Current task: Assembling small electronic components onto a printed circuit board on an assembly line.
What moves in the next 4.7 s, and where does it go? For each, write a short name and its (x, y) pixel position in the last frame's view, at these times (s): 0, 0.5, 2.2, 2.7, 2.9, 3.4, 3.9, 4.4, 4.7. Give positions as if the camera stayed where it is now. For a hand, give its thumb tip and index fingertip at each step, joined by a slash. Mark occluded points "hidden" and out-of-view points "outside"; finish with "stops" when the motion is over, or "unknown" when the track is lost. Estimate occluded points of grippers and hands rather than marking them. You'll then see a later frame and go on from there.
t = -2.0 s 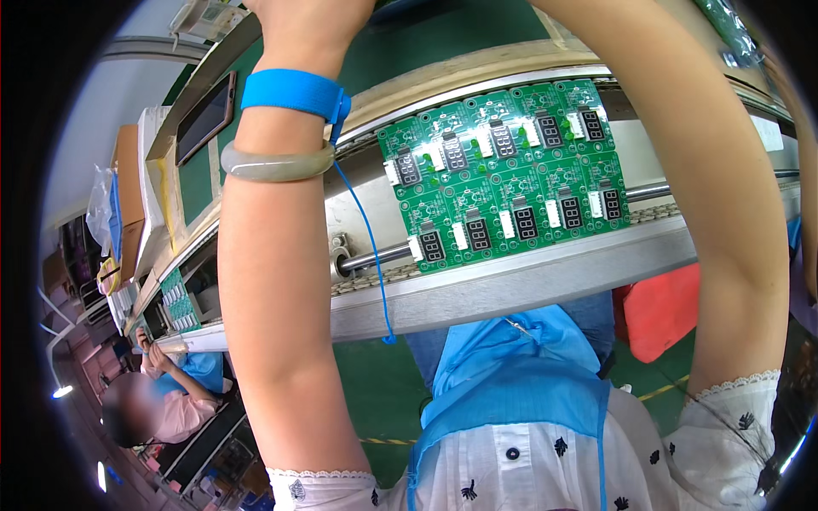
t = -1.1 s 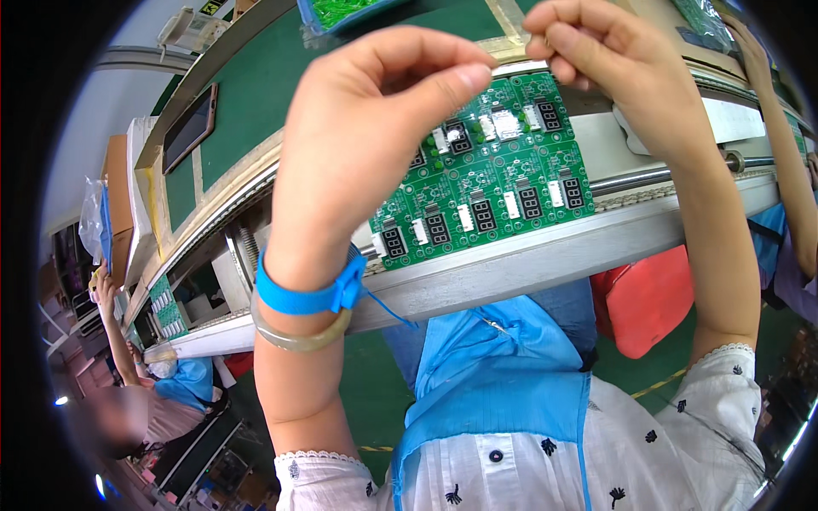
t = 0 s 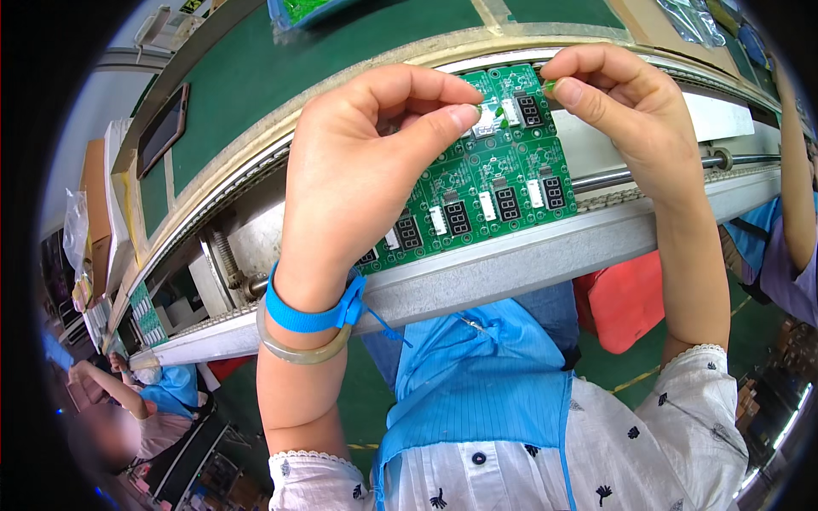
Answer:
small green LED: (550, 87) (558, 67) (515, 130) (513, 133) stops
small green LED: (481, 106) (469, 108) hidden hidden hidden (457, 129) (461, 143) stops
left hand: (467, 117)/(468, 99) (444, 118)/(444, 102) unknown
right hand: (563, 91)/(547, 70) (571, 73)/(557, 57) (531, 134)/(526, 120) (527, 134)/(527, 120) (521, 139)/(524, 127) (540, 113)/(543, 103) (545, 113)/(557, 104) (556, 121)/(569, 108) (561, 125)/(572, 112)

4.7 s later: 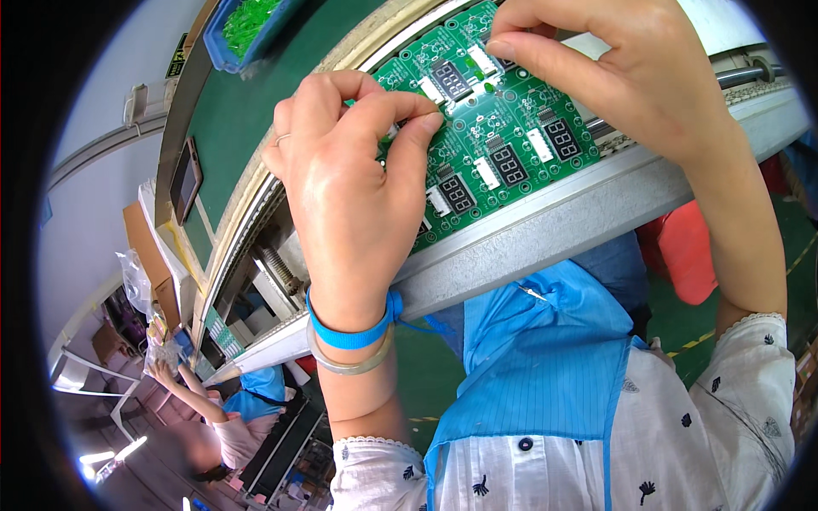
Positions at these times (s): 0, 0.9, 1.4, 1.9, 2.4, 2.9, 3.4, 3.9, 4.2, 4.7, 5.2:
small green LED: hidden hidden hidden hidden outside (526, 10) (523, 36) hidden hidden hidden hidden
small green LED: hidden hidden hidden hidden outside (418, 12) (432, 15) (446, 19) (453, 26) (530, 53) hidden
left hand: (419, 124)/(412, 111) (311, 80)/(296, 71) (251, 18)/(245, 15) (233, 1)/outside outside (399, 26)/outside (404, 31)/(413, 1) (430, 33)/(422, 9) (442, 40)/(436, 14) (511, 58)/(510, 45) (508, 52)/(513, 43)
right hand: (518, 57)/(527, 36) outside unknown

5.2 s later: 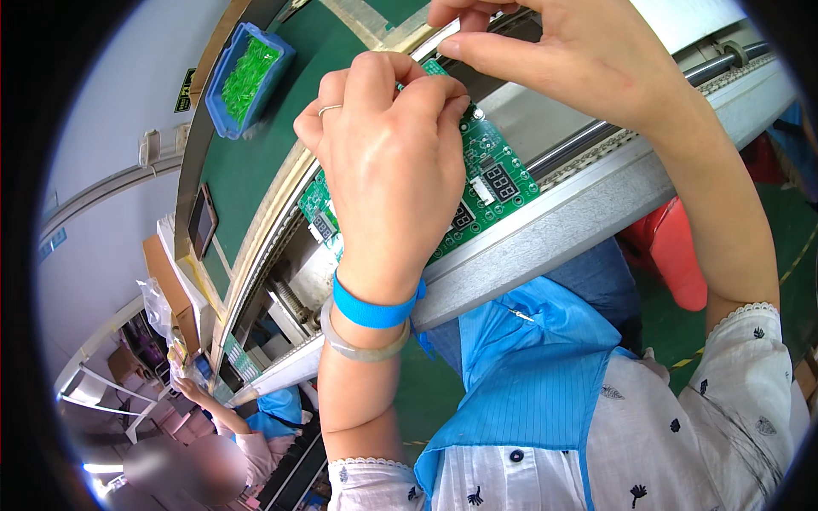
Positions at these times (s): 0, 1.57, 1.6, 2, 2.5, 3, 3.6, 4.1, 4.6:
left hand: (452, 107)/(454, 99) (473, 97)/(476, 99) (474, 92)/(478, 94) (498, 68)/(491, 63) (512, 10)/(481, 23) (437, 4)/(429, 15) (402, 7)/(401, 20) (385, 15)/(382, 20) (360, 61)/(358, 73)
right hand: (473, 56)/(453, 24) (501, 8)/outside (505, 2)/outside outside outside outside outside outside (253, 36)/(251, 24)

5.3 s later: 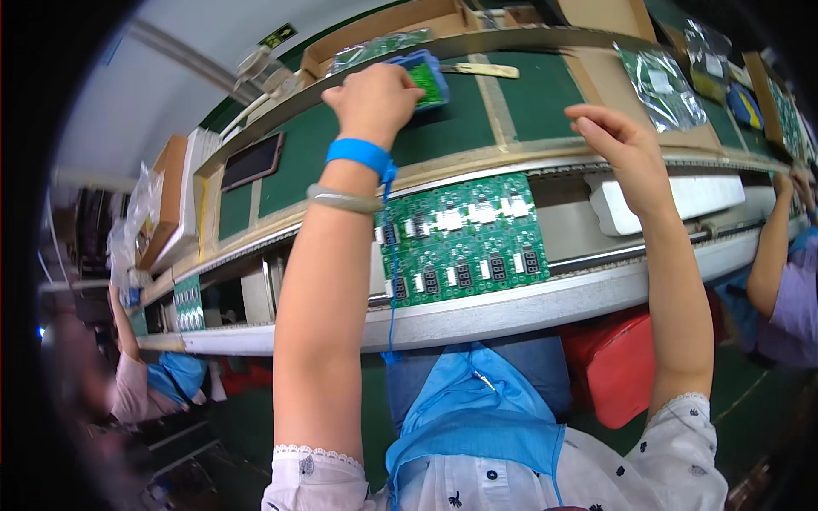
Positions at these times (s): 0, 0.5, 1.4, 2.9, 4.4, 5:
small green LED: hidden (557, 131) (553, 210) (540, 213) hidden hidden
small green LED: hidden hidden hidden hidden (373, 219) (412, 263)
left hand: (414, 95)/(404, 94) (417, 75)/(414, 79) (473, 214)/(487, 198) (459, 211)/(476, 193) (361, 221)/(371, 210) (401, 266)/(405, 257)
right hand: (575, 119)/(562, 110) (565, 132)/(553, 121) (555, 211)/(558, 202) (548, 217)/(547, 211) (404, 93)/(404, 83) (424, 117)/(426, 102)

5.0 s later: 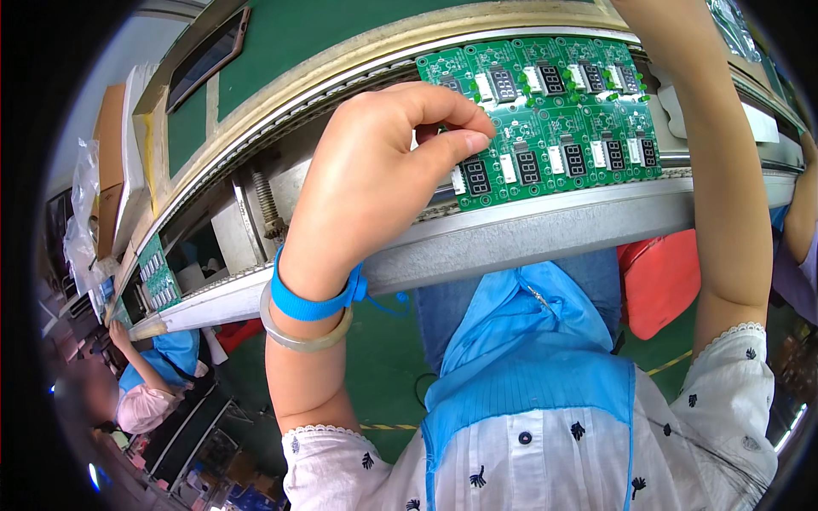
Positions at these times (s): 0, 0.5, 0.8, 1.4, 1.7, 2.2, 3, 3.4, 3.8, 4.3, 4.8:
small green LED: hidden hidden hidden hidden hidden hidden (582, 135) (556, 156) (537, 160) (540, 158) (543, 156)
left hand: (475, 142)/(478, 128) (480, 152)/(486, 132) (480, 157)/(503, 130) (480, 157)/(506, 135) (477, 160)/(500, 133) (480, 161)/(506, 132) (485, 162)/(509, 127) (495, 146)/(501, 110) (486, 121)/(481, 86) (470, 103)/(453, 71) (470, 103)/(454, 80)
right hand: outside (639, 21)/outside (625, 37)/(615, 27) (662, 25)/outside (678, 37)/(656, 5) (687, 30)/(670, 2) (600, 141)/(582, 109) (595, 154)/(532, 115) (589, 162)/(480, 100) (584, 142)/(502, 85) (586, 144)/(512, 94)

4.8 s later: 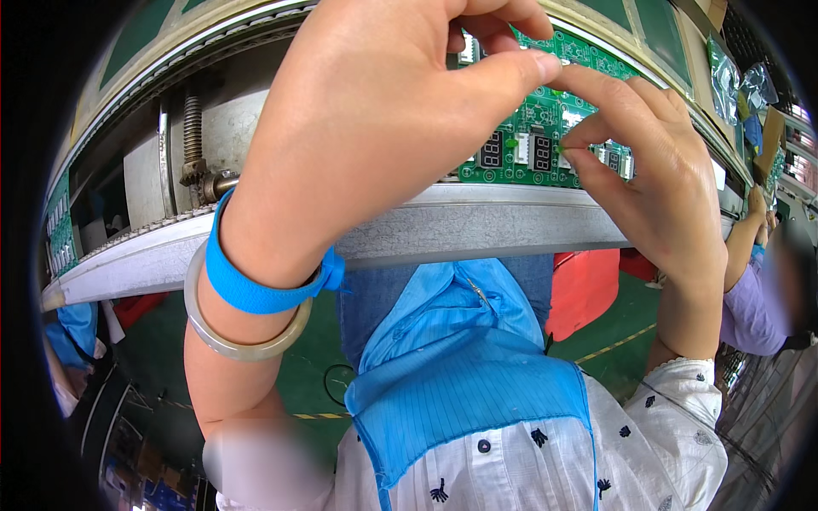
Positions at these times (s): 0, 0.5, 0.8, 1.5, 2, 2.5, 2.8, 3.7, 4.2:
left hand: (552, 68)/(529, 38) (560, 66)/(530, 37) (567, 52)/(538, 28) (566, 54)/(540, 35) (548, 63)/(527, 44) (531, 13)/outside outside outside unknown
right hand: (592, 148)/(551, 78) (587, 150)/(552, 87) (591, 150)/(555, 98) (593, 149)/(552, 90) (595, 150)/(537, 83) (643, 11)/outside (608, 94)/(601, 84) unknown

